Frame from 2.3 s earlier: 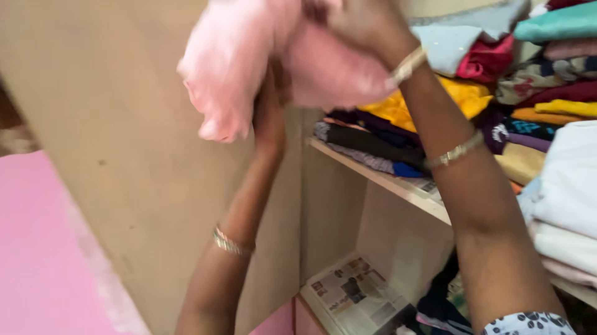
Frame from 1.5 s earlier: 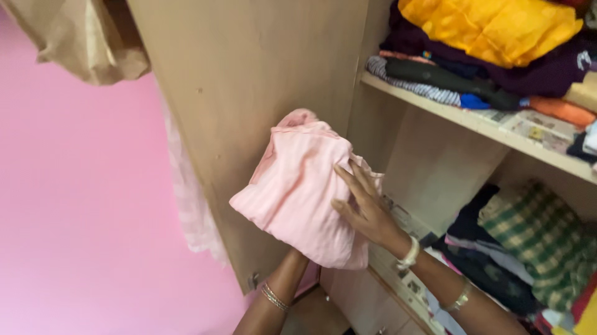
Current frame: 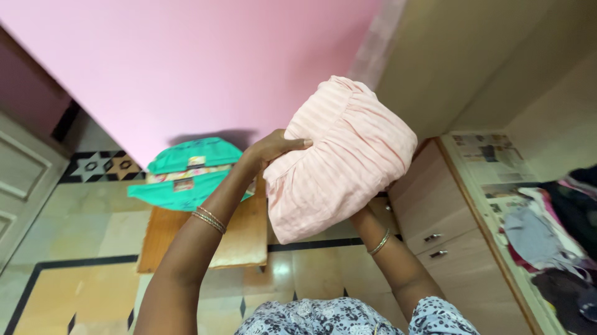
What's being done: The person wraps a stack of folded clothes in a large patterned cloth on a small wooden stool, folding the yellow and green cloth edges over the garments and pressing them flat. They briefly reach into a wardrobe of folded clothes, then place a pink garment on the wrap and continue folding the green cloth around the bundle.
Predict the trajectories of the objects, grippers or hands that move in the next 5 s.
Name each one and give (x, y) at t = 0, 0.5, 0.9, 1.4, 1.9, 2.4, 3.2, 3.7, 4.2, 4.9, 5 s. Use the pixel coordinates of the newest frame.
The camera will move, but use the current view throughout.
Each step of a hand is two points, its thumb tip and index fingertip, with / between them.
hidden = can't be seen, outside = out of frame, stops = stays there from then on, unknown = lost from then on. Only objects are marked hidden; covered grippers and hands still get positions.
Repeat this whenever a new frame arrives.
folded pink garment: (338, 158) (226, 177) (210, 195) (218, 195) (218, 159) (234, 156) (224, 160) (208, 183) (206, 185) (212, 190) (213, 189)
green cloth bag with black handles: (194, 174) (194, 174) (194, 174) (194, 174) (194, 174) (194, 174) (179, 164) (170, 153) (180, 162) (189, 167) (191, 167)
left hand: (310, 144)/(312, 140) (196, 166)/(198, 154) (199, 197)/(201, 179) (181, 213)/(185, 201) (177, 157)/(181, 152) (195, 169)/(201, 158) (210, 184)/(214, 182) (197, 154)/(203, 150) (204, 158)/(205, 154) (212, 163)/(211, 160) (213, 163)/(211, 161)
right hand: (328, 168)/(324, 155) (262, 161)/(263, 147) (229, 191)/(228, 180) (235, 188)/(235, 178) (240, 170)/(244, 161) (250, 165)/(252, 160) (239, 168)/(240, 159) (235, 175)/(242, 168) (226, 171)/(242, 155) (203, 179)/(230, 158) (206, 175)/(233, 160)

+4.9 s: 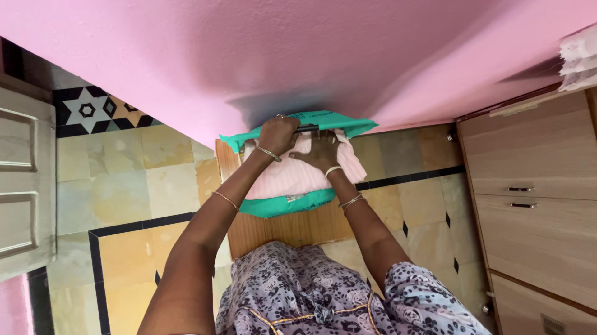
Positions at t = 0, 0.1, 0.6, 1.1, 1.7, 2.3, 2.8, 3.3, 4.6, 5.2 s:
folded pink garment: (300, 169) (302, 167) (297, 164) (305, 160) (297, 161) (287, 159) (285, 158) (285, 160) (288, 165) (285, 155)
green cloth bag with black handles: (294, 165) (295, 163) (290, 162) (290, 162) (289, 160) (286, 159) (284, 157) (285, 160) (287, 163) (287, 158)
left hand: (297, 134)/(294, 131) (298, 134)/(295, 131) (283, 122)/(275, 110) (288, 129)/(284, 121) (333, 186)/(340, 154) (333, 159)/(340, 145) (333, 166)/(338, 148) (336, 172)/(338, 160) (319, 198)/(324, 182) (293, 202)/(296, 192)
right hand: (287, 156)/(313, 120) (292, 151)/(316, 121) (290, 155)/(296, 133) (256, 165)/(260, 136) (356, 162)/(354, 162) (347, 167)/(348, 159) (331, 164)/(347, 156) (343, 172)/(345, 175) (337, 173)/(346, 180) (313, 187)/(313, 183)

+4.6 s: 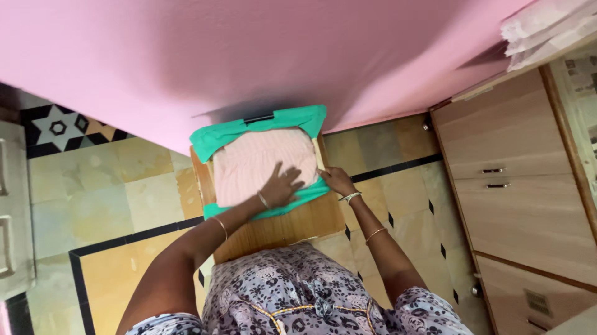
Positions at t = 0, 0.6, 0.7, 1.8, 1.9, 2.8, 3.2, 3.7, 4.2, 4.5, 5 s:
left hand: (299, 196)/(303, 180) (273, 203)/(275, 192) (270, 201)/(268, 186) (254, 210)/(257, 207) (256, 209)/(258, 206) (253, 210)/(257, 206) (239, 189)/(243, 185) (272, 161)/(270, 147) (297, 174)/(300, 140) (296, 173)/(300, 142) (307, 175)/(306, 142)
right hand: (314, 169)/(324, 176) (292, 186)/(291, 181) (290, 187)/(287, 177) (233, 190)/(225, 178) (233, 186)/(225, 175) (246, 201)/(230, 192) (263, 176)/(251, 149) (262, 172)/(260, 152) (298, 202)/(296, 191) (295, 193)/(294, 187) (296, 194)/(297, 188)

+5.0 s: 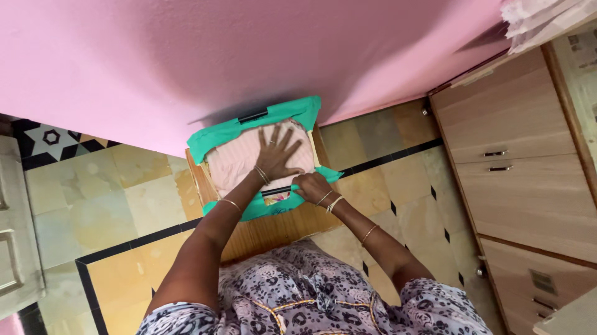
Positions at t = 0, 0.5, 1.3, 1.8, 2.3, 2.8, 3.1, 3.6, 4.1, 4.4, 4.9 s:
left hand: (306, 172)/(302, 139) (305, 181)/(309, 152) (276, 159)/(272, 134) (275, 167)/(267, 138) (278, 169)/(270, 142) (267, 181)/(259, 134) (265, 188)/(260, 134) (266, 186)/(259, 135) (278, 177)/(270, 133) (267, 162)/(273, 125) (266, 156)/(272, 129)
right hand: (295, 192)/(296, 185) (292, 199)/(294, 194) (292, 177)/(290, 166) (269, 159)/(267, 136) (268, 160)/(268, 138) (279, 169)/(267, 134) (290, 184)/(255, 150) (280, 179)/(250, 148) (279, 155)/(266, 138) (251, 115)/(249, 108) (256, 128)/(258, 120)

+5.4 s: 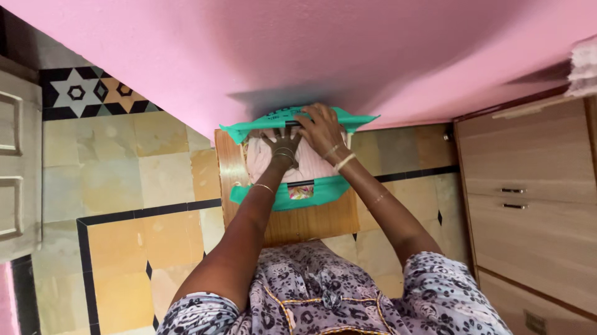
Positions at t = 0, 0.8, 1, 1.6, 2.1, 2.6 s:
left hand: (299, 170)/(303, 125) (290, 187)/(309, 139) (291, 183)/(310, 138) (272, 196)/(295, 158) (274, 196)/(292, 163) (285, 168)/(291, 152)
right hand: (302, 132)/(301, 123) (308, 198)/(307, 192) (307, 197)/(307, 191) (311, 194)/(313, 188) (304, 193)/(302, 188) (306, 177)/(311, 169)

